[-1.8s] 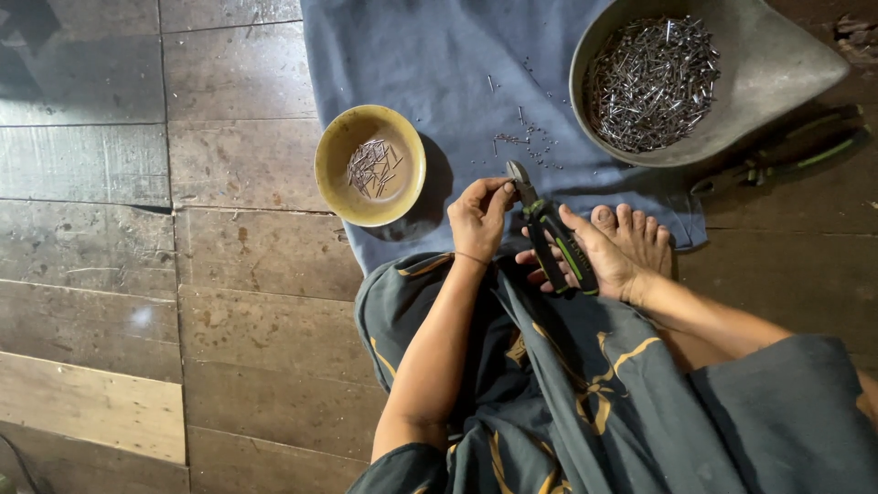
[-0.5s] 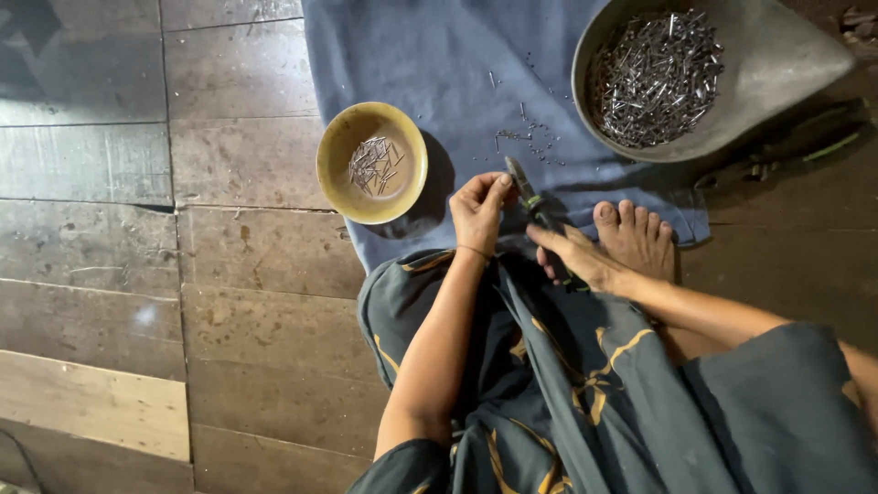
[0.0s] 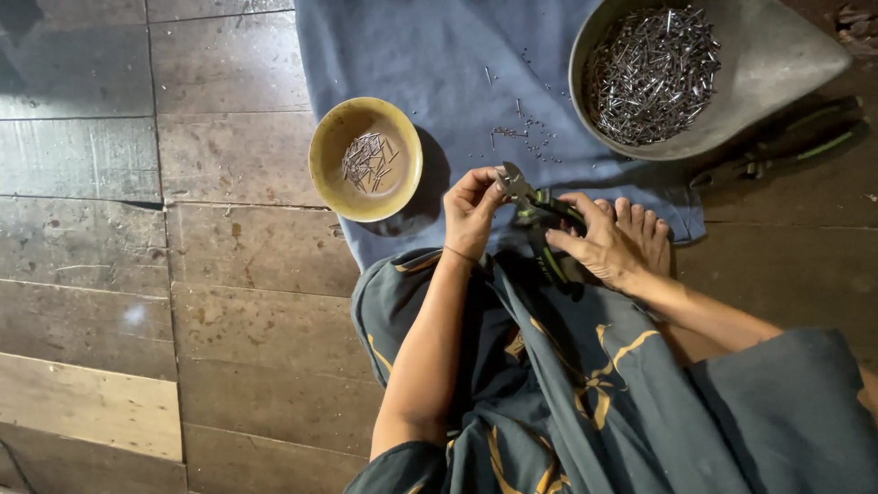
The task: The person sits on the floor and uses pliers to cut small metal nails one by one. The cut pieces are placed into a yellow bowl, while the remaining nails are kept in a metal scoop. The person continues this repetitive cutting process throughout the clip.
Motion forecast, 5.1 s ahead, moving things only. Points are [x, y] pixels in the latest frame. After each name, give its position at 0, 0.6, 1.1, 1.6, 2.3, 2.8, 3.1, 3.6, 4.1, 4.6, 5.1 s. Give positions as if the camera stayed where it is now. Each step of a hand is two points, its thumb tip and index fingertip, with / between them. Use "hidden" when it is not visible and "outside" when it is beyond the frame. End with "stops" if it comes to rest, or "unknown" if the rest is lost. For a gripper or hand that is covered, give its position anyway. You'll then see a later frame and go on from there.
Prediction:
black and green cutting pliers: [540, 211] [543, 211] [544, 216] [539, 218] [540, 215] [541, 217] [544, 217] [548, 206] [563, 200] [565, 200] [542, 217]
left hand: [504, 179]/[505, 176] [493, 172]/[491, 169] [508, 176]/[505, 172] [493, 172]/[492, 169] [506, 177]/[504, 173] [511, 178]/[505, 177] [515, 178]/[511, 176] [438, 162]/[431, 159] [489, 211]/[491, 215] [497, 211]/[494, 210] [486, 180]/[473, 162]
right hand: [550, 237]/[568, 206] [561, 228]/[596, 200] [567, 238]/[582, 208] [567, 230]/[566, 230] [573, 238]/[603, 219] [542, 206]/[569, 225] [525, 228]/[533, 256] [534, 226]/[550, 249] [551, 223]/[562, 238] [552, 226]/[564, 223] [550, 234]/[566, 210]

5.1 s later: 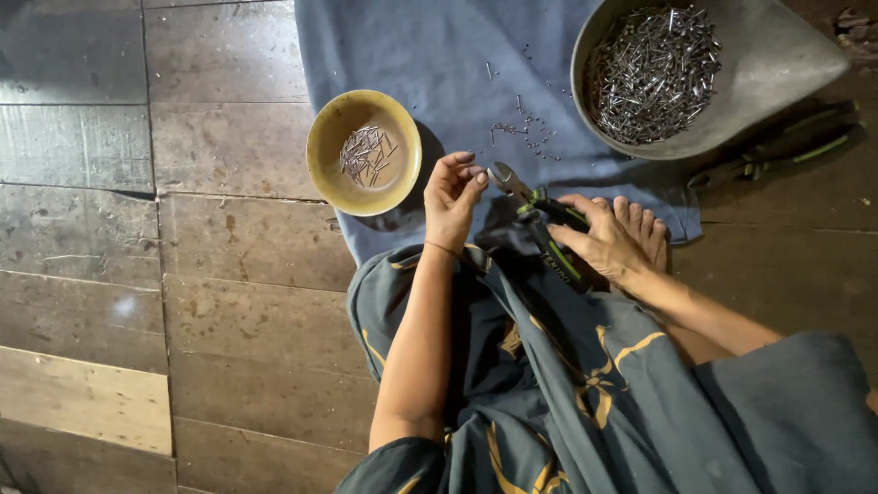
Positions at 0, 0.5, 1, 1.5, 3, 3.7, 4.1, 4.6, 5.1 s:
black and green cutting pliers: [539, 214] [538, 216] [542, 214] [542, 217] [561, 206] [574, 206] stops
small metal nail: [483, 172] [490, 171] [509, 174] [515, 175] hidden hidden hidden hidden hidden
left hand: [484, 175]/[471, 157] [500, 184]/[485, 160] [509, 178]/[502, 170] [513, 178]/[508, 174] [412, 142]/[382, 134] [490, 157]/[489, 152] [494, 146]/[493, 140] [474, 157]/[470, 149] [491, 142]/[491, 139]
right hand: [547, 231]/[562, 208] [581, 221]/[601, 212] [554, 203]/[596, 218] [535, 216]/[532, 246] [541, 237]/[550, 256] [549, 223]/[562, 255] stops

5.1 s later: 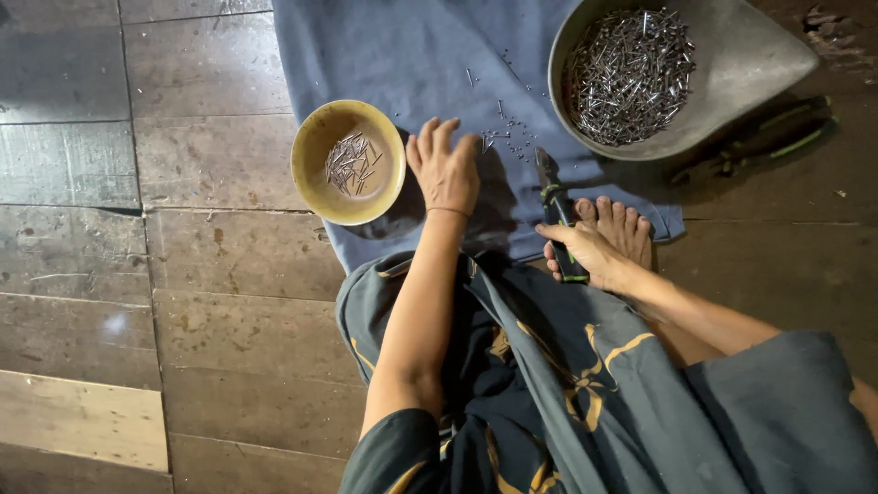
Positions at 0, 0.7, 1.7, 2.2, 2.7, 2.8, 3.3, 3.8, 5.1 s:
black and green cutting pliers: [557, 207] [551, 201] [525, 217] [530, 214] [526, 216] [526, 218] [526, 220] [531, 222] [546, 218]
small metal nail: hidden hidden [468, 173] [487, 176] [493, 175] [494, 177] [498, 179] [503, 184] hidden
left hand: [473, 148]/[473, 144] [483, 152]/[486, 149] [471, 178]/[455, 161] [487, 184]/[475, 165] [492, 180]/[486, 175] [492, 180]/[486, 177] [498, 182]/[497, 180] [500, 183]/[501, 185] [461, 90]/[458, 69]
right hand: [533, 228]/[543, 256] [542, 221]/[550, 249] [543, 232]/[563, 211] [556, 226]/[590, 216] [545, 204]/[561, 224] [552, 198]/[514, 238] [538, 222]/[546, 243] [521, 229]/[523, 253] [535, 231]/[544, 256]

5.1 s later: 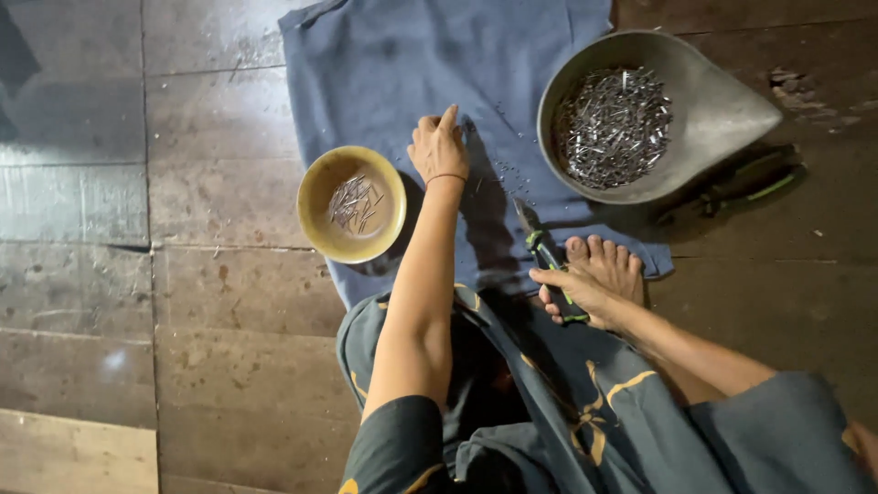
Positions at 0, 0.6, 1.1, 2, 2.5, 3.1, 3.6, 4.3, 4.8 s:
black and green cutting pliers: [542, 254] [546, 243] [520, 253] [527, 251] [527, 258] [527, 261] [522, 257] [541, 250] [541, 248]
small metal nail: [456, 113] [465, 152] [457, 215] [484, 220] [497, 225] [501, 225] [494, 222] hidden hidden
left hand: [459, 133]/[456, 115] [469, 160]/[466, 151] [462, 220]/[443, 195] [496, 223]/[483, 208] [498, 228]/[494, 223] [502, 224]/[502, 224] [489, 217]/[489, 217] [466, 194]/[467, 175] [456, 208]/[441, 193]
right hand: [531, 267]/[541, 291] [551, 251]/[565, 269] [537, 273]/[547, 243] [550, 264]/[566, 266] [538, 269]/[550, 287] [516, 268]/[521, 293] [509, 271]/[515, 284] [528, 265]/[538, 286] [526, 260]/[539, 286]

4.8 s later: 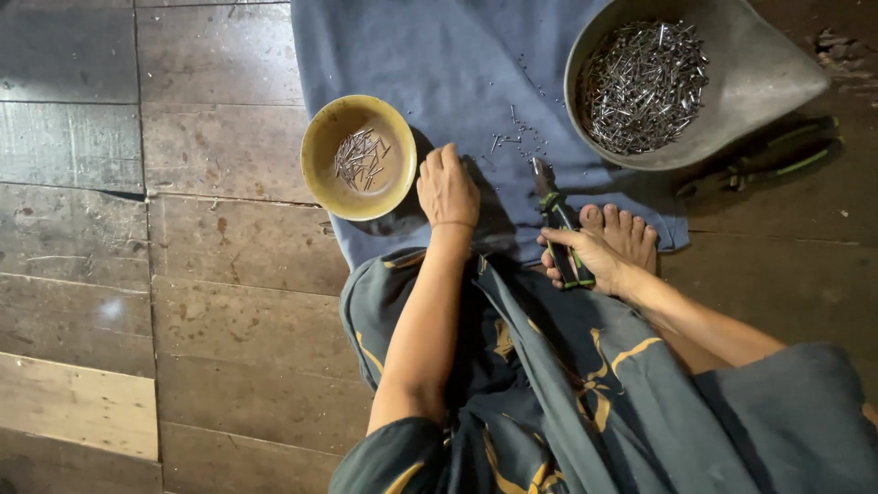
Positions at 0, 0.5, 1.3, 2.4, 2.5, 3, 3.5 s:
black and green cutting pliers: [557, 215] [560, 238] [557, 195] [554, 189] [551, 189] stops
left hand: [468, 170]/[454, 153] [562, 132]/[567, 114] [632, 100]/[631, 100] [637, 102]/[629, 105] [635, 103]/[629, 106] [628, 109]/[629, 108] [619, 113]/[635, 111]
right hand: [540, 228]/[551, 255] [542, 232]/[573, 242] [588, 231]/[612, 215] [591, 236]/[611, 217] [588, 237]/[608, 217] [585, 232]/[603, 221] [580, 230]/[604, 205]

